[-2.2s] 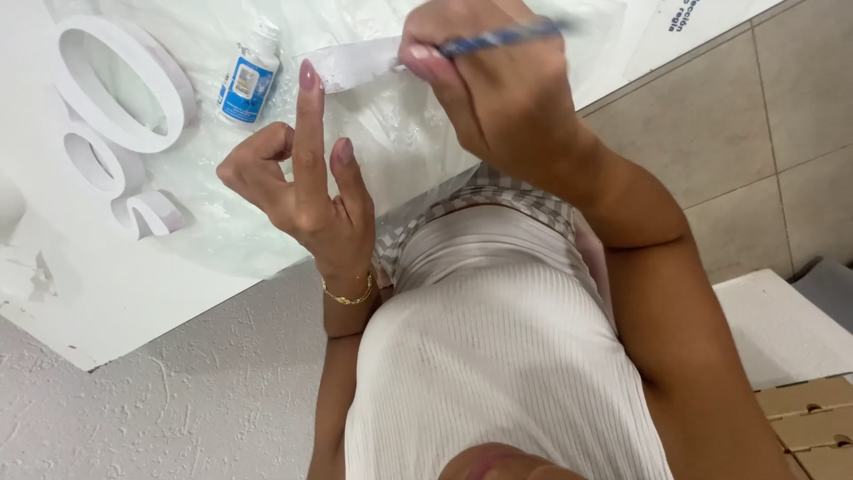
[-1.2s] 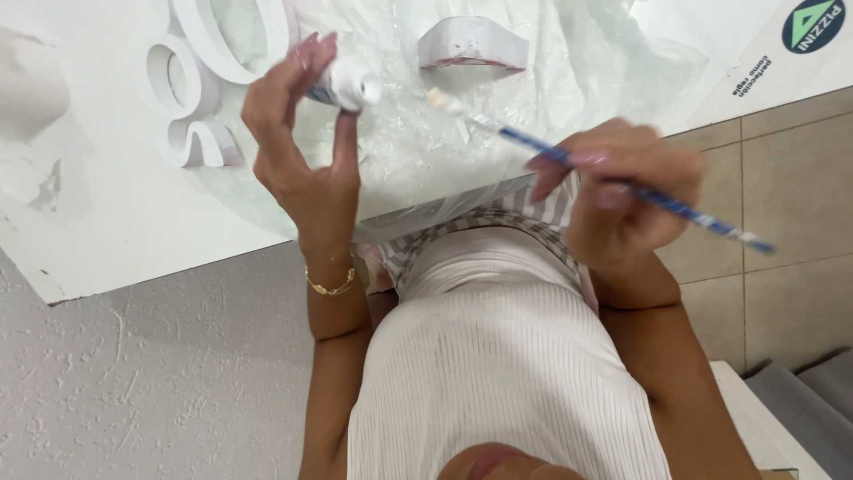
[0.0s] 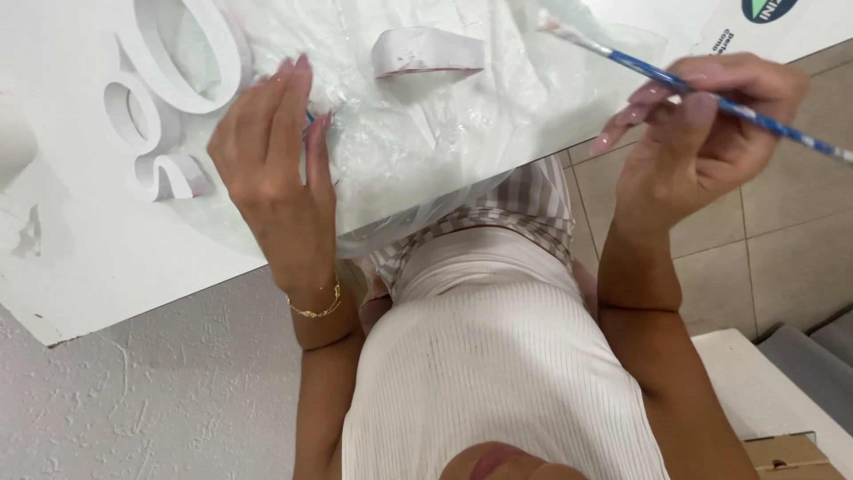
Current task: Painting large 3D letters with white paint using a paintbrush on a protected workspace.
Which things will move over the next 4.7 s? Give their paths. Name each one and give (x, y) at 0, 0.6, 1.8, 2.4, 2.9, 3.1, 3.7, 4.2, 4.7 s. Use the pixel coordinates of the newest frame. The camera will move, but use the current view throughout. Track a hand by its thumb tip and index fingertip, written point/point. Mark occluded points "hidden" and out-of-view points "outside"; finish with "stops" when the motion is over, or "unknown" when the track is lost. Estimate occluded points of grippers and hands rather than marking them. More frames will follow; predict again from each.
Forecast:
blue paintbrush: (700, 95) (628, 53) (602, 53) (612, 51) (590, 34) (558, 30) (550, 37) (585, 67) (590, 90)
small white paint bottle with blue label: (311, 120) (411, 89) stops
left hand: (317, 105)/(304, 69) (347, 85)/(386, 58) (367, 86)/(386, 62) (368, 88)/(383, 58) (367, 89)/(381, 57) (365, 94)/(381, 61) (364, 97)/(378, 61) (363, 102)/(377, 65) (373, 97)/(383, 63)
right hand: (711, 85)/(705, 82) (582, 43)/(561, 51) (560, 46)/(542, 55) (559, 40)/(534, 44) (563, 25)/(523, 42) (549, 23)/(528, 44) (561, 33)/(544, 53) (552, 57)/(531, 74) (538, 69)/(521, 67)

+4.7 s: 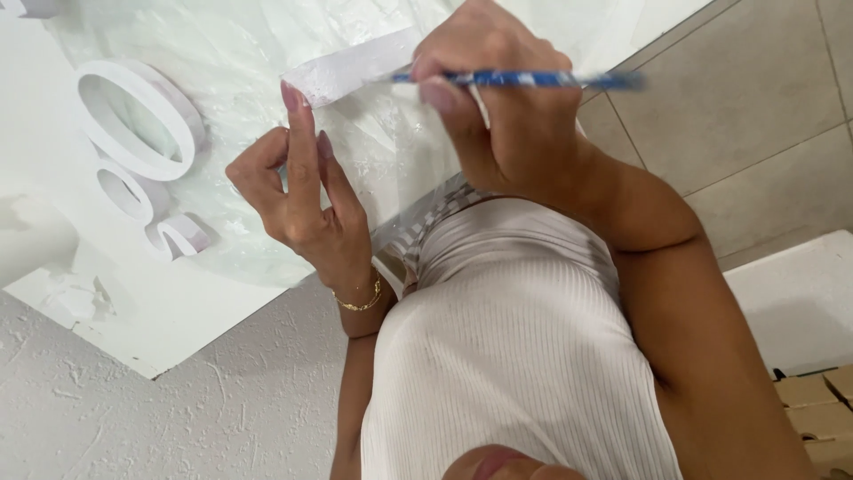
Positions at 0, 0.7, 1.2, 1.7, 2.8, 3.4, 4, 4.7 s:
blue paintbrush: (504, 79) (559, 32) (453, 28) hidden (512, 1) (508, 48) (518, 57) (459, 33)
left hand: (305, 129)/(290, 101) (310, 132)/(292, 101) (312, 133)/(292, 103) (315, 133)/(296, 105) (314, 146)/(318, 113) (327, 139)/(320, 112) (326, 140)/(319, 112) (328, 131)/(315, 111)
right hand: (431, 77)/(421, 71) (466, 45)/(455, 51) (441, 34)/(435, 45) unknown

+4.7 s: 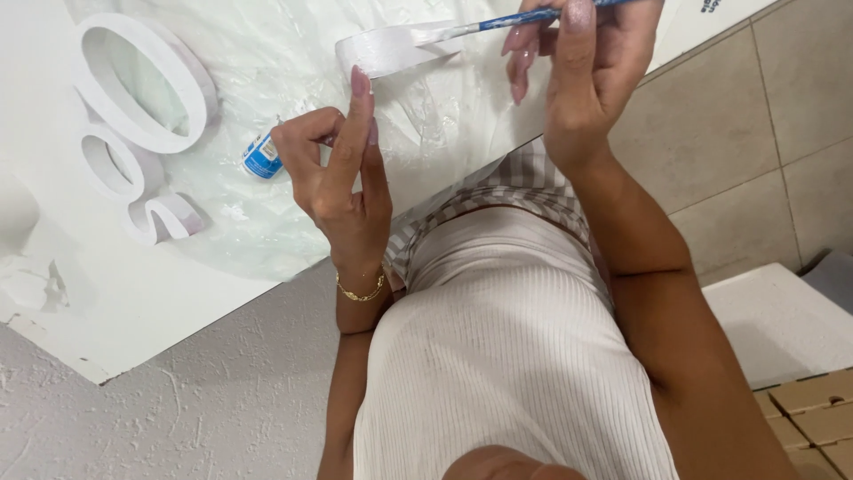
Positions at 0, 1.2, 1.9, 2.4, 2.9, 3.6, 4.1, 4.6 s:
blue paintbrush: (520, 19) (502, 22) outside (558, 13) (573, 57) outside (525, 5) (537, 13)
left hand: (359, 111)/(359, 84) (356, 117)/(345, 86) (341, 117)/(371, 74) (341, 121)/(379, 65) (358, 120)/(379, 67) (359, 120)/(376, 72) (358, 121)/(363, 78) (371, 112)/(365, 79)
right hand: (579, 5)/outside (537, 8)/(517, 15) outside (482, 8)/(493, 11) (570, 47)/(555, 48) outside outside (516, 9)/(499, 10)

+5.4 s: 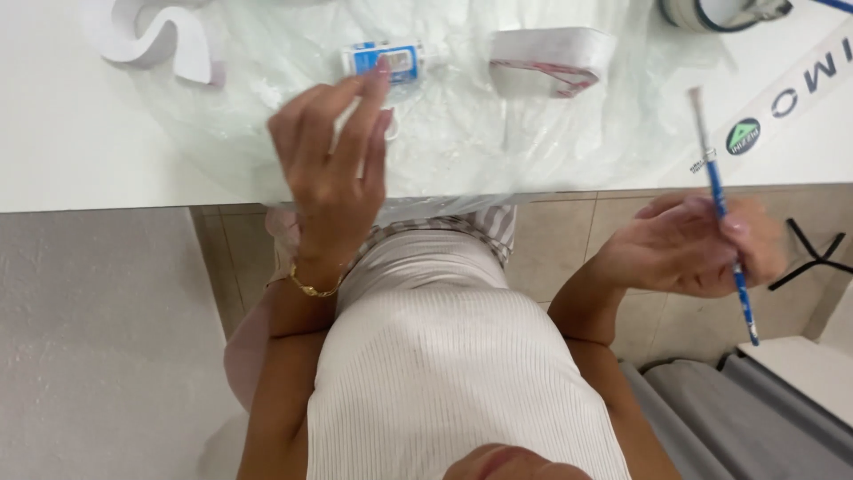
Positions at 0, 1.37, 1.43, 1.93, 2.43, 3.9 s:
blue paintbrush: (721, 213) (655, 167) (697, 190) (666, 162) (686, 164) hidden
small white paint bottle with blue label: (386, 61) (355, 85) (350, 75) (328, 68) stops
left hand: (387, 103)/(375, 77) (362, 99)/(344, 64) (353, 90)/(337, 46) (511, 150)/(477, 39) (540, 92)/(566, 4) (520, 183)/(510, 127)
right hand: (739, 250)/(723, 229) (685, 178)/(665, 169) (718, 214)/(703, 192) (568, 172)/(603, 180) (578, 154)/(629, 185) outside/(844, 144)

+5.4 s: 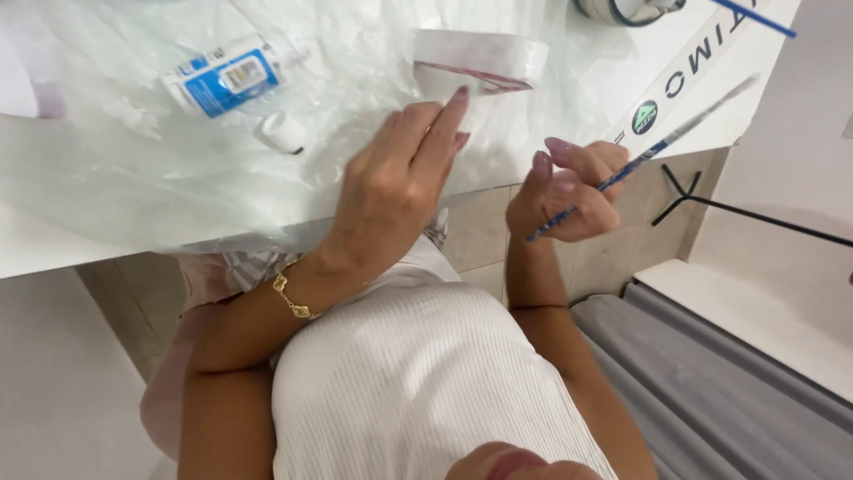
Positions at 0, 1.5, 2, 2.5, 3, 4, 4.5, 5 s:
blue paintbrush: (640, 160) (602, 137) (606, 135) (715, 154) (663, 140) (604, 128) (628, 125) (606, 123)
white 3D letter with pink edges: (477, 61) (465, 58) (462, 59) (516, 84) (558, 91) (530, 78) (550, 77) (539, 79)
left hand: (456, 131)/(457, 99) (451, 61)/(433, 76) (444, 58)/(435, 69) (499, 73)/(498, 83) (540, 91)/(539, 93) (484, 96)/(493, 76) (528, 119)/(517, 53) (519, 115)/(515, 63)
right hand: (557, 160)/(563, 196) (526, 146)/(557, 162) (530, 151)/(565, 165) (629, 161)/(658, 178) (582, 128)/(649, 126) (548, 131)/(568, 165) (566, 136)/(583, 165) (552, 137)/(561, 173)

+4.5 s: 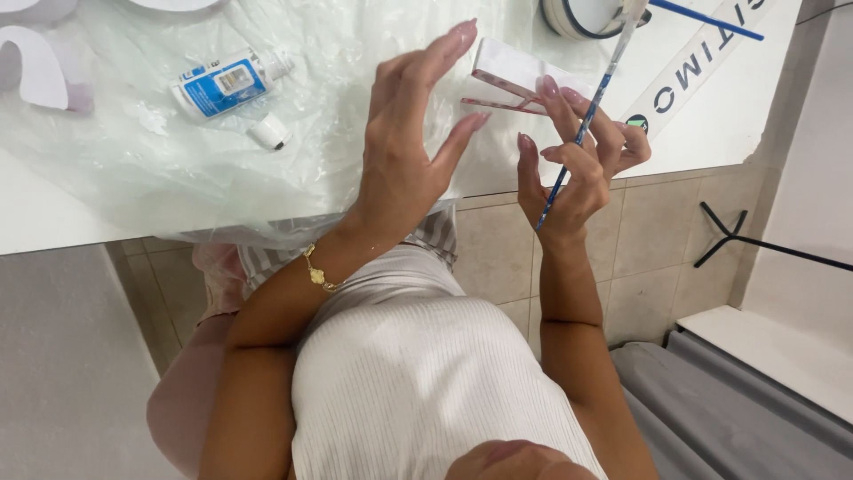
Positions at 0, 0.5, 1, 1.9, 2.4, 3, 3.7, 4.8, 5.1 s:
blue paintbrush: (590, 113) (567, 112) (546, 119) (526, 120) (746, 259) (641, 164) (491, 163) (507, 151) (498, 158)
white 3D letter with pink edges: (520, 77) (508, 78) (486, 76) (468, 64) (462, 103) (411, 81) (387, 63) (401, 75) (403, 76)
left hand: (487, 109)/(460, 39) (477, 103)/(456, 47) (472, 99)/(436, 67) (475, 81)/(421, 38) (462, 126)/(355, 34) (395, 79)/(356, 84) (392, 78)/(359, 121) (389, 83)/(348, 113) (388, 87)/(347, 110)
right hand: (533, 129)/(550, 155) (518, 129)/(528, 163) (526, 136)/(515, 164) (520, 142)/(501, 158) (707, 217)/(742, 192) (638, 210)/(614, 153) (531, 186)/(517, 171) (535, 167)/(521, 153) (516, 169)/(496, 147)

